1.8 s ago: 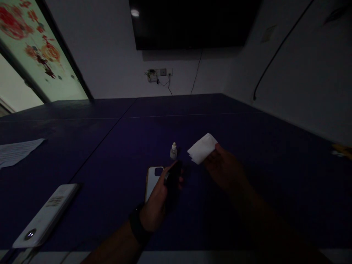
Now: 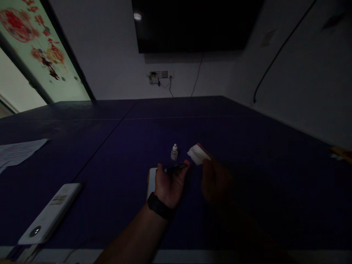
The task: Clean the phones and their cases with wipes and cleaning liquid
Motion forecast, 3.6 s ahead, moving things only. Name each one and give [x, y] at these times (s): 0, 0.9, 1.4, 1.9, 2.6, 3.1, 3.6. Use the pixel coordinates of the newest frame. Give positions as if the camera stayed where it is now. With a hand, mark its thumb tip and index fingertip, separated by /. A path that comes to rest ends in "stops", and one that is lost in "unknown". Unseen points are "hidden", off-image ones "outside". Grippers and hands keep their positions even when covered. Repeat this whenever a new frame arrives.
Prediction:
blue smartphone: [175, 168] [170, 173] [167, 175] stops
white folded wipe: [199, 155] [171, 171] [179, 170] [172, 171] [177, 169] [175, 169] [179, 171]
right hand: [203, 161]/[194, 154] [175, 184]/[164, 173] [181, 185]/[168, 176] [172, 186]/[161, 175] [179, 182]/[166, 172] [177, 182]/[166, 172] [178, 185]/[167, 175]

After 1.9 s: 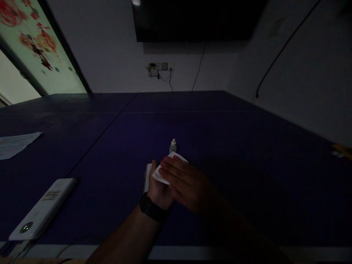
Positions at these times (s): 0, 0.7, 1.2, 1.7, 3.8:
blue smartphone: [164, 171] [163, 171] [162, 171] [164, 173] [186, 188]
white folded wipe: [169, 168] [174, 166] [173, 166] [177, 168] [192, 168]
right hand: [170, 183]/[157, 172] [177, 179]/[164, 169] [174, 179]/[163, 169] [176, 182]/[164, 171] [197, 182]/[188, 178]

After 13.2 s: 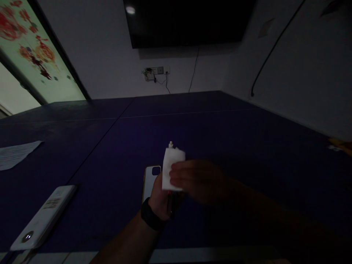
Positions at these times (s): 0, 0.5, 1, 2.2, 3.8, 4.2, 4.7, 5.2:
blue smartphone: hidden [175, 187] hidden [174, 179] [180, 188] [181, 188] [180, 187] [176, 182]
white folded wipe: [173, 169] [176, 150] [188, 155] [200, 149] [171, 169] [172, 165] [176, 162] [174, 199]
right hand: [186, 190]/[172, 183] [186, 163]/[175, 158] [202, 165]/[189, 161] [205, 140]/[202, 143] [170, 174]/[171, 179] [173, 174]/[174, 180] [174, 170]/[175, 175] [176, 231]/[169, 219]

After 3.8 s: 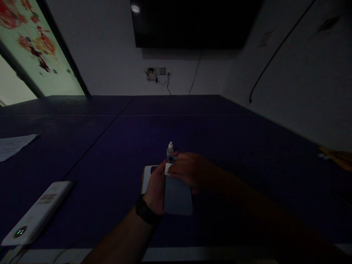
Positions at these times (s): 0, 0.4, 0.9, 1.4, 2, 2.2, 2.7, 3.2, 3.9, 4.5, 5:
blue smartphone: [178, 188] [180, 188] [179, 187] [175, 182] [178, 183] [179, 189] [179, 188] [179, 187] [179, 186] [177, 186] [173, 181]
white folded wipe: [171, 169] [172, 165] [176, 162] [173, 199] [166, 208] [179, 157] [178, 156] [174, 161] [182, 157] [181, 168] [174, 200]
left hand: [171, 157]/[185, 160] [172, 160]/[184, 162] [173, 161]/[186, 163] [167, 157]/[179, 155] [169, 158]/[181, 153] [174, 160]/[187, 162] [172, 161]/[186, 164] unknown
right hand: [170, 174]/[170, 179] [173, 174]/[173, 180] [173, 170]/[174, 175] [174, 230]/[168, 218] outside/[160, 222] [187, 211]/[172, 167] [181, 197]/[172, 158] [176, 204]/[166, 163] [184, 193]/[176, 156] [189, 224]/[172, 177] [194, 252]/[169, 204]

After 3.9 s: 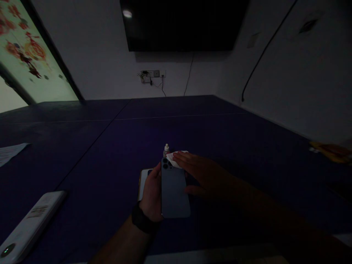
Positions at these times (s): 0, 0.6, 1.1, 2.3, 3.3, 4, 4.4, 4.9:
blue smartphone: [175, 188] [173, 189] [169, 184] [171, 183] [172, 186] [160, 165] [164, 179] [164, 182]
white folded wipe: [177, 159] [176, 170] [170, 204] [166, 202] [172, 174] [160, 167] [160, 166] [166, 161]
left hand: [166, 161]/[179, 164] [166, 161]/[178, 161] [163, 160]/[174, 155] [162, 160]/[174, 155] [164, 160]/[173, 163] [155, 146]/[166, 143] [157, 156]/[168, 154] [158, 158]/[169, 155]
right hand: [180, 195]/[171, 158] [186, 227]/[168, 180] [192, 257]/[165, 208] [193, 255]/[162, 207] [186, 227]/[165, 185] [165, 192]/[155, 175] [165, 202]/[154, 173] [168, 205]/[157, 173]

